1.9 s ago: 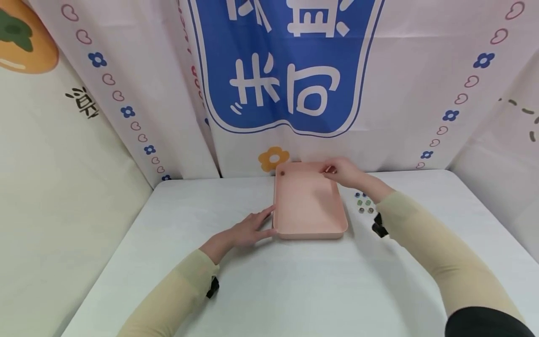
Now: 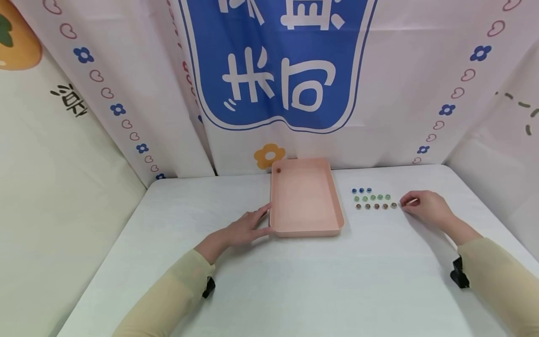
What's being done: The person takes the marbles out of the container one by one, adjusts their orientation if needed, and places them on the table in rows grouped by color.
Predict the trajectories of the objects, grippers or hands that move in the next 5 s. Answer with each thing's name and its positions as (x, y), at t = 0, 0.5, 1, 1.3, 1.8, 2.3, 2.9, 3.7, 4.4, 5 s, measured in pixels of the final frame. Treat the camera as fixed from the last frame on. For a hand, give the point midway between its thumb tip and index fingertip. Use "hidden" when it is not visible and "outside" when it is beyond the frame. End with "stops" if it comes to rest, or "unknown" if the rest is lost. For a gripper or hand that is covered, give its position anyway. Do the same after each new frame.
right hand: (393, 206) (393, 206) (392, 202) (373, 187) (327, 180) (294, 171) (274, 171) (268, 174) (270, 174) (275, 174)

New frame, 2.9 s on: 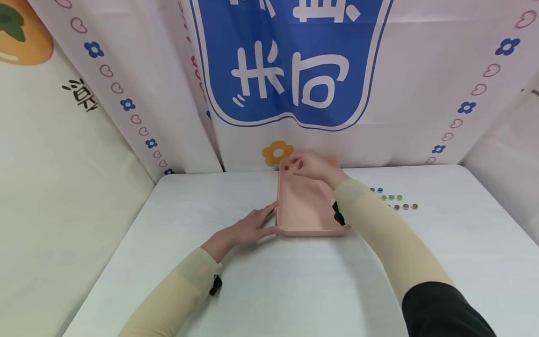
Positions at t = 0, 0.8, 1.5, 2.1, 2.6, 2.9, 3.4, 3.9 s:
amber brown glass marble: (286, 168) (286, 167) (289, 171) (289, 171) (302, 169) (310, 176) (338, 180) (380, 187)
right hand: (283, 169) (276, 172) (278, 172) (284, 172) (293, 169) (302, 177) (330, 182) (372, 188)

